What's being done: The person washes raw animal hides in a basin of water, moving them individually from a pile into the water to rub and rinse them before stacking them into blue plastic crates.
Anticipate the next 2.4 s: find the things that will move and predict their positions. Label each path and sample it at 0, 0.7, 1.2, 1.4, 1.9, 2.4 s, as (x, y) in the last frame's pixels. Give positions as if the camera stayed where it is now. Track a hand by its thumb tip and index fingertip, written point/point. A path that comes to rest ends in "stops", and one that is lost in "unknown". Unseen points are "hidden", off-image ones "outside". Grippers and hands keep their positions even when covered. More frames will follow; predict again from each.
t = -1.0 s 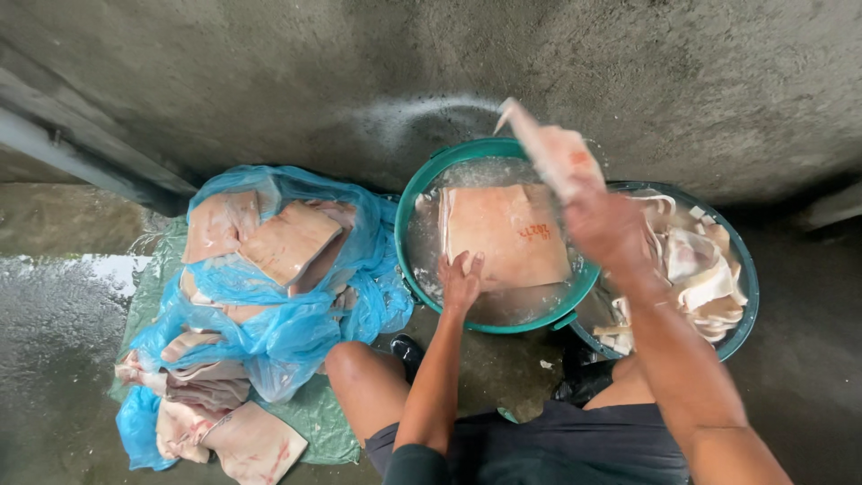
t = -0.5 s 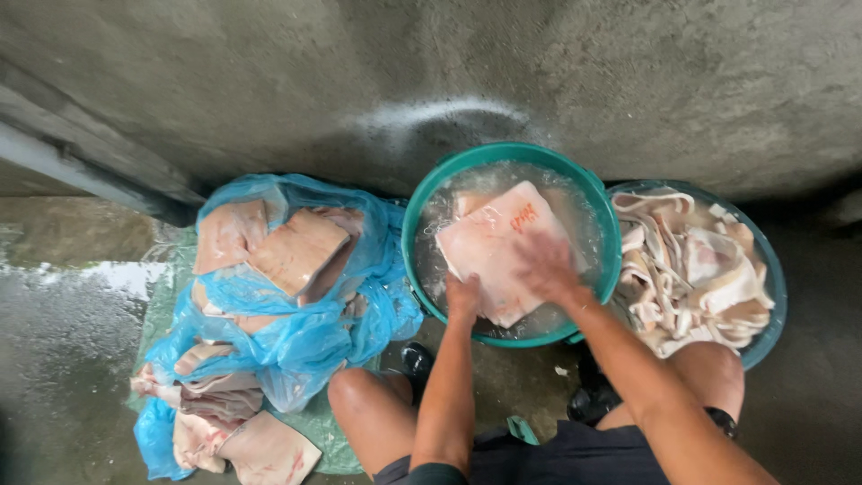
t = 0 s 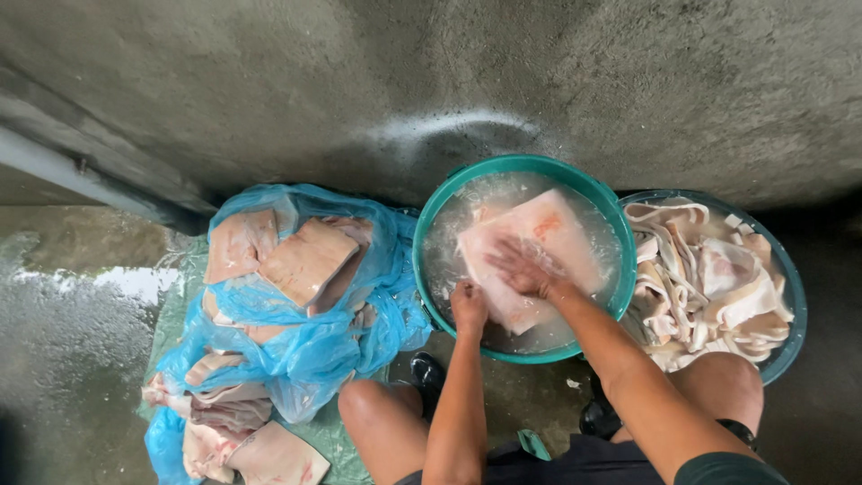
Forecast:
left hand: (479, 284)/(476, 283) (487, 287)/(478, 280) (488, 290)/(466, 275) (514, 298)/(482, 268) (506, 294)/(461, 274) (525, 310)/(517, 276)
right hand: (497, 274)/(481, 253) (511, 286)/(490, 265) (523, 259)/(530, 235) (516, 263)/(532, 244) (554, 236)/(565, 237) (567, 229)/(590, 211)

